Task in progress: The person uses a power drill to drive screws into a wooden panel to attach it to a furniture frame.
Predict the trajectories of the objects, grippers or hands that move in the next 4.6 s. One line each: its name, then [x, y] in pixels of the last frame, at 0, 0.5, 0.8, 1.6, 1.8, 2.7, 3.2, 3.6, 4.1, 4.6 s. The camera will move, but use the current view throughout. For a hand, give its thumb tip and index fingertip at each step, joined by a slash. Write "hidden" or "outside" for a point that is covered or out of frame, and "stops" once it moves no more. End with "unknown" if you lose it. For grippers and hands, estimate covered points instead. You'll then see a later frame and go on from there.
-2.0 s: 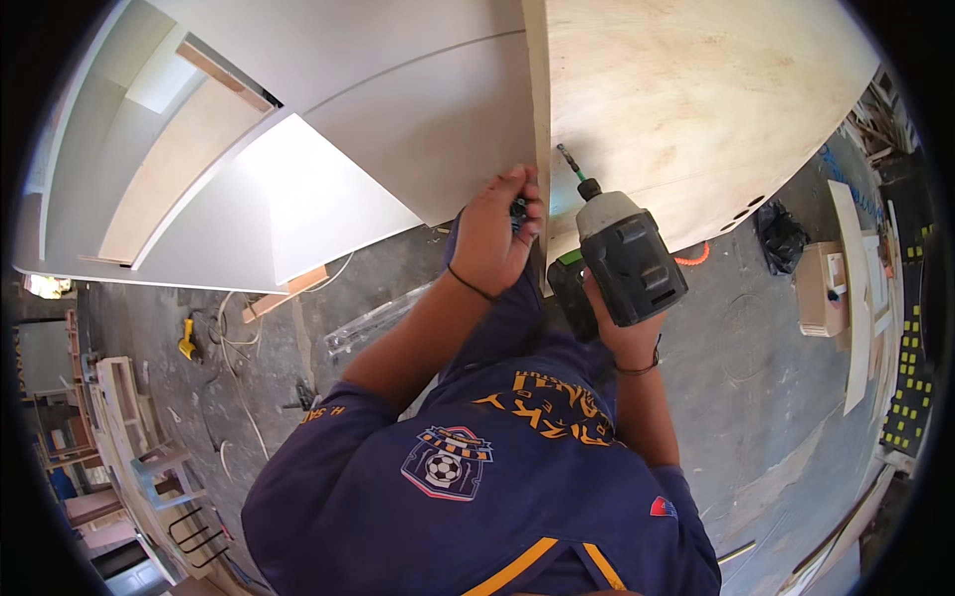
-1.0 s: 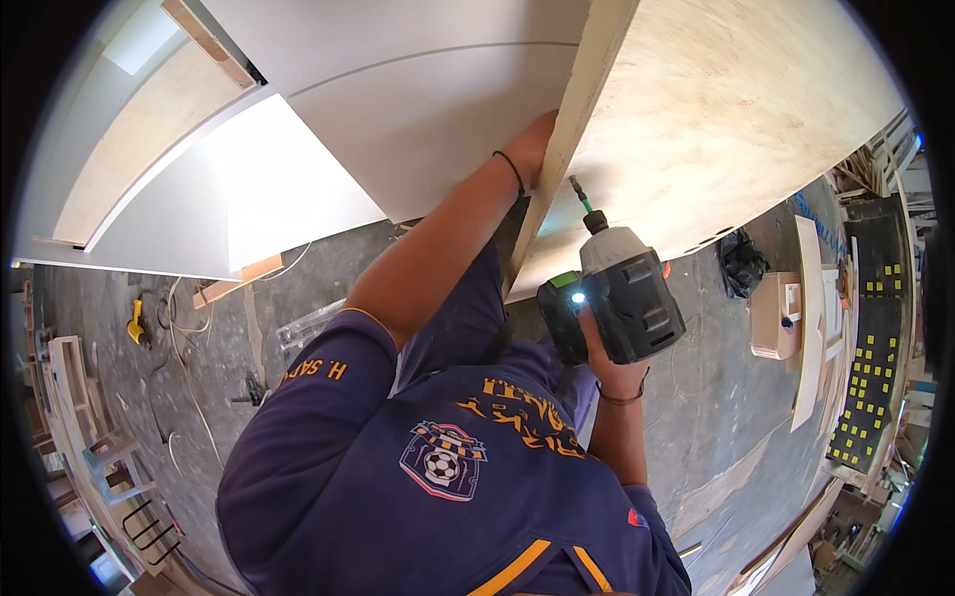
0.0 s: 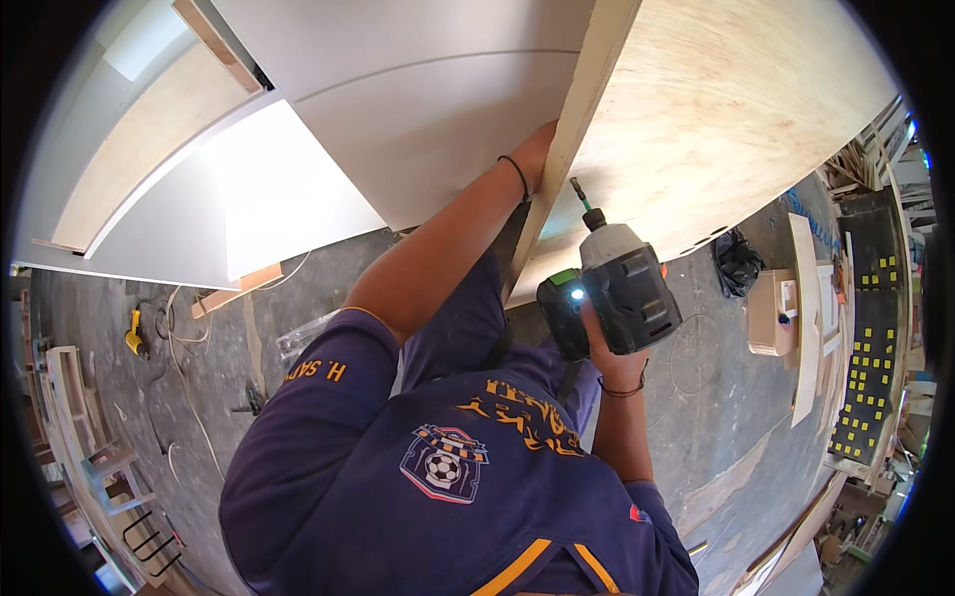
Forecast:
cordless power drill: [624, 291] [610, 319] [623, 347] [585, 319] [580, 311] [585, 325] [585, 324] [582, 323] [579, 327] [540, 327]
handful of blue screws: hidden [465, 176] [434, 229] [433, 233] [453, 204] hidden hidden hidden hidden [477, 218]
left hand: [584, 124]/[593, 141] [465, 148]/[477, 156] [428, 204]/[444, 207] [447, 211]/[458, 213] [463, 183]/[474, 187] [566, 196]/[572, 205] [568, 193]/[576, 204] [569, 192]/[579, 199] [559, 178]/[568, 185] [488, 198]/[488, 204]
right hand: [581, 304]/[592, 283] [576, 332]/[595, 314] [589, 362]/[603, 338] [556, 340]/[571, 314] [559, 336]/[579, 307] [555, 335]/[562, 315] [552, 334]/[559, 312] [548, 333]/[555, 312] [547, 343]/[559, 322] [525, 349]/[527, 337]

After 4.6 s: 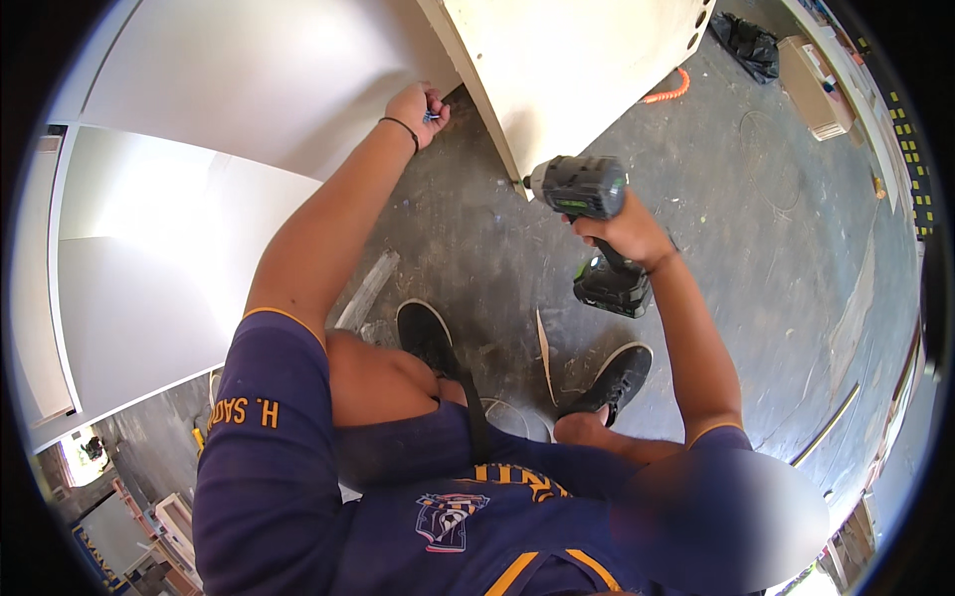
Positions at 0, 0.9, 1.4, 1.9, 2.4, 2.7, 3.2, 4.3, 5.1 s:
cordless power drill: [582, 189] [550, 272] [595, 201] [603, 181] [608, 116] [599, 115] [597, 117] [592, 120] [588, 122]
handful of blue screws: [431, 115] [436, 105] [444, 121] [455, 111] hidden hidden hidden hidden hidden
left hand: [430, 85]/[433, 90] [442, 80]/[452, 88] [450, 98]/[456, 105] [461, 89]/[468, 93] outside outside outside stops
right hand: [579, 227]/[572, 212] [569, 283]/[563, 257] [587, 228]/[589, 212] [596, 221]/[584, 191] [582, 162]/[580, 127] [577, 165]/[583, 119] [571, 170]/[571, 126] [563, 166]/[575, 116] [566, 163]/[570, 128]

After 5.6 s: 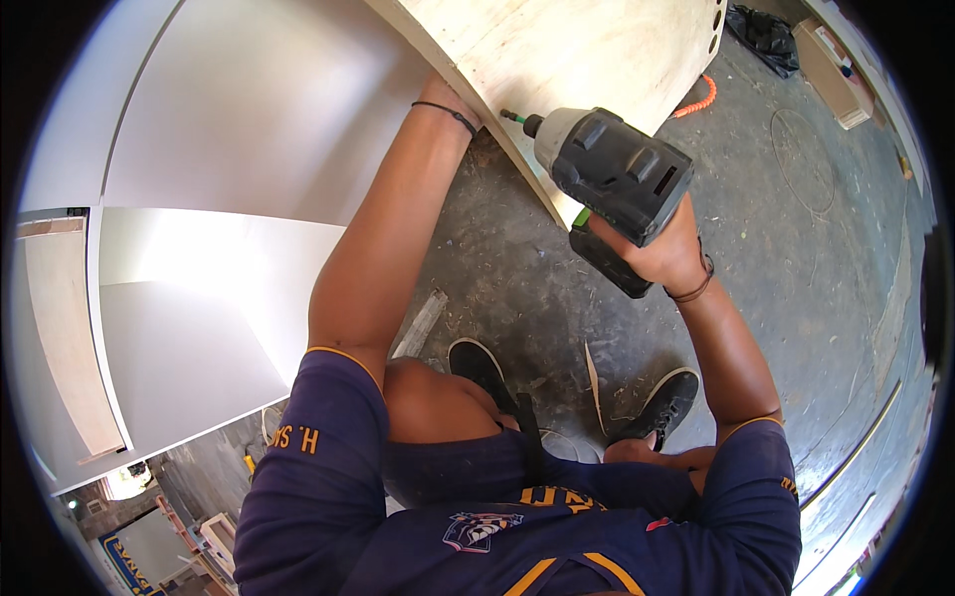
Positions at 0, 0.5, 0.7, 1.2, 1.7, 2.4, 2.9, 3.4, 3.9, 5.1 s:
cordless power drill: [613, 170] [602, 178] [602, 175] [624, 141] [598, 183] [640, 202] [647, 206] [658, 208] [649, 213] [656, 181]
handful of blue screws: hidden hidden hidden hidden hidden [479, 202] [482, 210] [501, 187] [496, 205] [460, 175]
single screw: hidden hidden hidden hidden hidden hidden hidden [520, 166] [525, 177] [519, 108]
left hand: [485, 12]/[518, 3] [487, 12]/[518, 3] [489, 12]/[519, 4] [494, 10]/[523, 3] [464, 50]/[483, 44] [492, 177]/[506, 180] [501, 167]/[512, 182] [509, 151]/[526, 178] [520, 151]/[510, 174] [464, 132]/[476, 135]
right hand: [596, 218]/[600, 176] [583, 227]/[590, 178] [584, 229]/[592, 172] [615, 194]/[617, 137] [576, 227]/[588, 175] [625, 257]/[628, 206] [634, 258]/[625, 221] [635, 264]/[621, 231] [637, 263]/[619, 230] [628, 233]/[615, 189]

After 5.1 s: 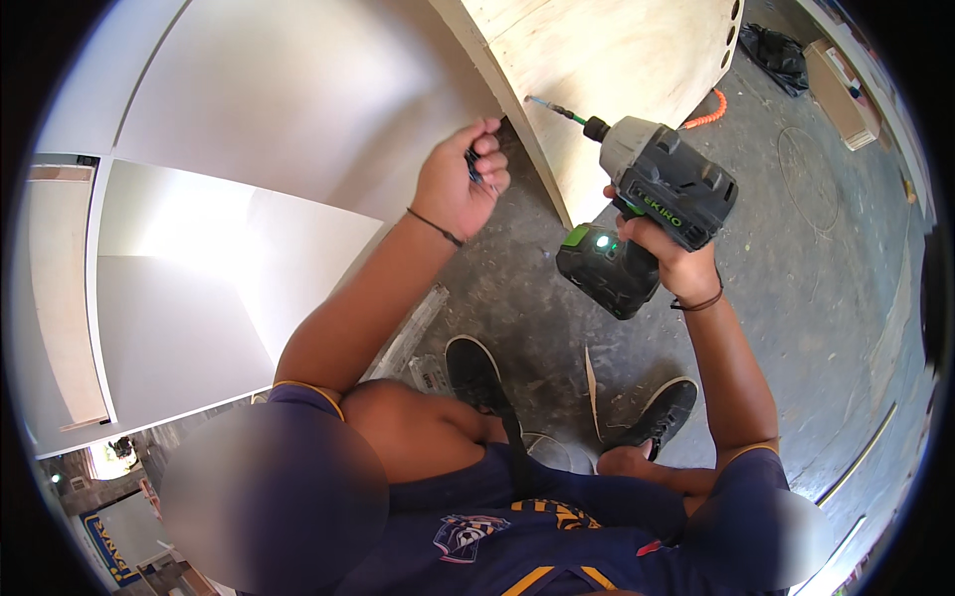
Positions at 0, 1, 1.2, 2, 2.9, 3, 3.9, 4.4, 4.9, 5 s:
cordless power drill: [667, 180] [686, 187] [684, 186] [670, 168] [660, 166] [658, 168] [651, 216] [668, 210] [629, 270] [625, 268]
handful of blue screws: [473, 164] hidden hidden hidden hidden hidden [498, 161] [500, 232] [487, 158] [484, 150]
single screw: [537, 101] [542, 102] [541, 103] hidden hidden hidden hidden hidden [520, 90] [520, 90]
left hand: [481, 122]/[492, 126] [515, 49]/[536, 47] [512, 43]/[536, 44] [509, 43]/[536, 41] [517, 41]/[537, 41] [517, 41]/[537, 40] [496, 139]/[506, 141] [511, 211]/[516, 222] [494, 137]/[501, 141] [496, 124]/[504, 127]
right hand: [638, 231]/[627, 186] [650, 238]/[640, 188] [649, 236]/[638, 188] [639, 220]/[629, 182] [636, 216]/[621, 189] [634, 216]/[619, 189] [631, 257]/[632, 213] [650, 251]/[643, 225] [611, 283]/[605, 276] [606, 282]/[598, 274]

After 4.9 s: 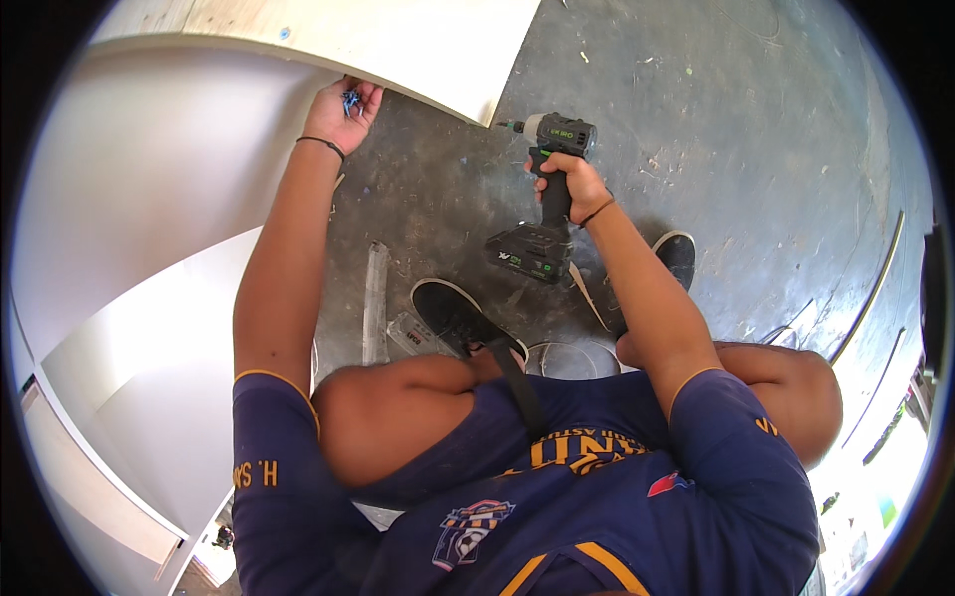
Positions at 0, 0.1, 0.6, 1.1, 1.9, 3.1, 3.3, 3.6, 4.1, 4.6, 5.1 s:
cordless power drill: [560, 140] [553, 140] [542, 144] [551, 146] [544, 147] [536, 154] [539, 154] [539, 153] [537, 155] [536, 153] [550, 165]
handful of blue screws: [351, 101] [343, 96] [360, 93] [375, 91] [399, 126] [452, 168] [455, 163] [455, 163] [449, 163] [456, 162] [478, 160]
left hand: [348, 77]/[356, 78] [342, 65]/[351, 64] [346, 34]/[369, 17] [353, 62]/[372, 52] [394, 108]/[403, 111] [456, 143]/[459, 153] [460, 144]/[465, 148] [460, 145]/[462, 146] [458, 132]/[456, 141] [465, 128]/[460, 139] [475, 134]/[484, 140]
right hand: [545, 163]/[536, 157] [539, 163]/[527, 158] [531, 172]/[518, 161] [537, 171]/[523, 161] [534, 178]/[519, 165] [528, 187]/[515, 175] [530, 187]/[516, 175] [530, 186]/[516, 174] [529, 187]/[515, 175] [530, 186]/[513, 173] [538, 190]/[520, 180]

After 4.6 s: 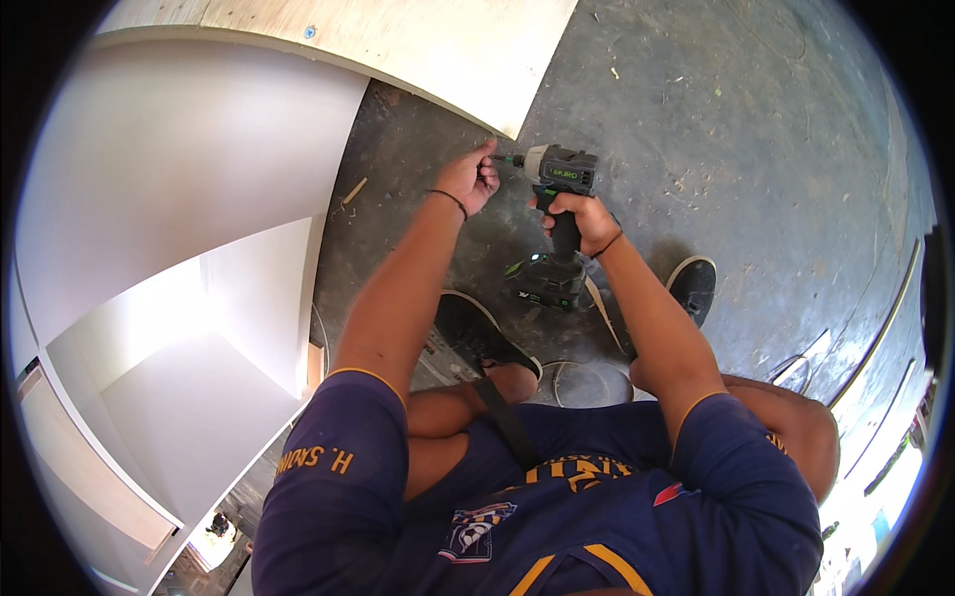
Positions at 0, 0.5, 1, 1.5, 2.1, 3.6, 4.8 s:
cordless power drill: [563, 171] [576, 184] [586, 171] [587, 162] [586, 162] [577, 159] [617, 137]
handful of blue screws: [480, 174] [503, 173] [513, 167] [488, 166] hidden hidden [459, 153]
single screw: [491, 155] [504, 148] [516, 141] [515, 137] [514, 138] hidden hidden
left hand: [491, 140]/[485, 151] [501, 146]/[510, 153] [516, 141]/[524, 140] [491, 143]/[501, 148] [423, 53]/[438, 49] [444, 48]/[463, 40] [464, 132]/[468, 137]
right hand: [554, 205]/[538, 191] [563, 209]/[545, 198] [571, 199]/[555, 184] [574, 194]/[558, 178] [574, 193]/[558, 177] [562, 191]/[552, 178] [602, 169]/[589, 154]

